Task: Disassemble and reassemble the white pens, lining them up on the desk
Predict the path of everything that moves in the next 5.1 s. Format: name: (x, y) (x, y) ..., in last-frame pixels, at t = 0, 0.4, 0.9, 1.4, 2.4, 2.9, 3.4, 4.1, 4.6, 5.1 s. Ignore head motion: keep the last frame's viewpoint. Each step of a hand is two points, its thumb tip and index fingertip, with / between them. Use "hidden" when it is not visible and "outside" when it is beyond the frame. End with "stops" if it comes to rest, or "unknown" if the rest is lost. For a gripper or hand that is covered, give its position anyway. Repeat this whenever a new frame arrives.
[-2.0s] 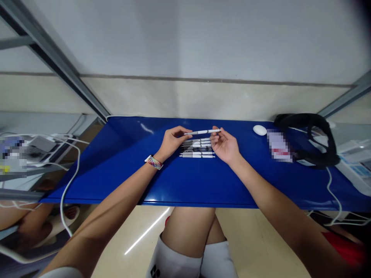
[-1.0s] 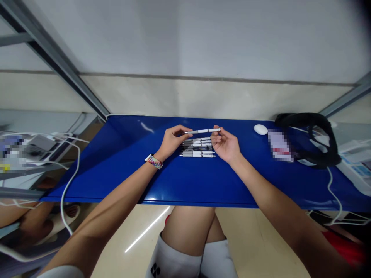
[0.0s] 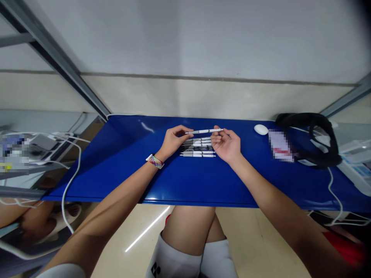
white pen with grey grip: (203, 131) (203, 131) (203, 131) (203, 131) (204, 131) (204, 131) (201, 129) (198, 135) (199, 137) (197, 138)
left hand: (194, 135)/(193, 132) (194, 135)/(193, 133) (194, 135)/(193, 133) (194, 135)/(193, 132) (194, 135)/(193, 133) (194, 135)/(193, 133) (191, 133)/(190, 130) (187, 135)/(190, 134) (187, 136)/(190, 137) (188, 131)/(193, 131)
right hand: (222, 130)/(218, 126) (221, 130)/(219, 126) (222, 131)/(219, 127) (222, 130)/(219, 127) (222, 129)/(219, 127) (221, 128)/(219, 127) (216, 128)/(215, 125) (212, 136)/(207, 135) (210, 138)/(206, 137) (207, 137)/(203, 130)

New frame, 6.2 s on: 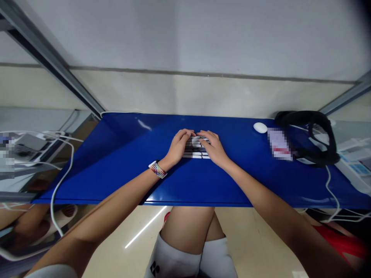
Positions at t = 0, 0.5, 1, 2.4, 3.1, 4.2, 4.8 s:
white pen with grey grip: (197, 157) (197, 157) (197, 157) (195, 155) (199, 138) (198, 134) (199, 133)
left hand: (190, 132)/(195, 138) (183, 128)/(189, 133) (183, 128)/(189, 134) (185, 127)/(190, 134) (195, 134)/(193, 136) (194, 136)/(191, 136) (188, 127)/(186, 141)
right hand: (199, 139)/(195, 135) (206, 138)/(202, 135) (202, 147)/(201, 151) (197, 157)/(198, 157) (206, 136)/(204, 136) (212, 132)/(211, 130) (210, 134)/(210, 130)

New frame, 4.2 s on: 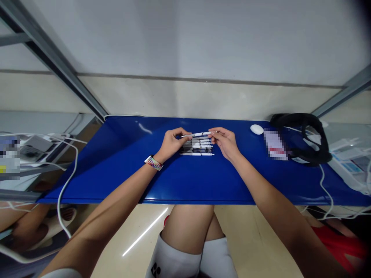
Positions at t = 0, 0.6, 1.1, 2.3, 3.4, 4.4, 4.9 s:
white pen with grey grip: (197, 134) (198, 133) (198, 133) (199, 130) (204, 129) stops
left hand: (193, 137)/(191, 137) (188, 128)/(186, 141) (188, 130)/(188, 137) (187, 130)/(186, 130) (182, 127)/(182, 129) stops
right hand: (210, 132)/(210, 131) (209, 135)/(209, 131) (210, 132)/(210, 130) (215, 130)/(214, 129) (223, 129)/(222, 127) stops

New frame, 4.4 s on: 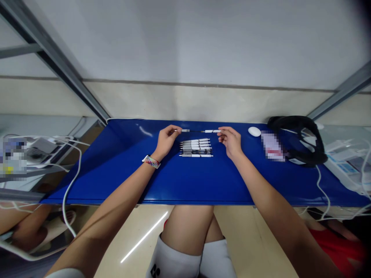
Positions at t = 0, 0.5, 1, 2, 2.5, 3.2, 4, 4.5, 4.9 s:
white pen with grey grip: (203, 131) (203, 131) (203, 131) (202, 132) (196, 136) stops
left hand: (181, 130)/(182, 131) (181, 130)/(182, 131) (181, 130)/(182, 131) (183, 131)/(184, 132) (185, 130)/(181, 144) (187, 135)/(189, 130) (190, 140)/(188, 125) (188, 136)/(190, 135) (189, 138)/(190, 132)
right hand: (222, 132)/(220, 129) (222, 131)/(220, 129) (222, 131)/(220, 129) (220, 132)/(218, 130) (209, 135)/(208, 134) stops

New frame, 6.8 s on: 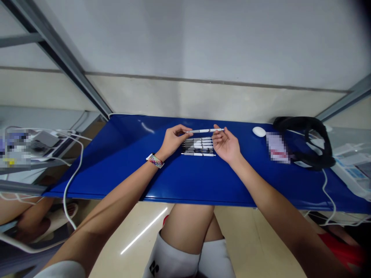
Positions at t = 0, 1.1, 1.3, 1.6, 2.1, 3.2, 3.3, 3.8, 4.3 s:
white pen with grey grip: (204, 130) (203, 131) (202, 131) (203, 131) (203, 131) (202, 131) (202, 131) (201, 130) (198, 135)
right hand: (222, 125)/(216, 126) (220, 131)/(217, 128) (219, 132)/(217, 127) (220, 130)/(217, 126) (221, 131)/(218, 126) (219, 129)/(217, 127) (219, 128)/(217, 126) (212, 131)/(215, 128) (212, 137)/(205, 134)

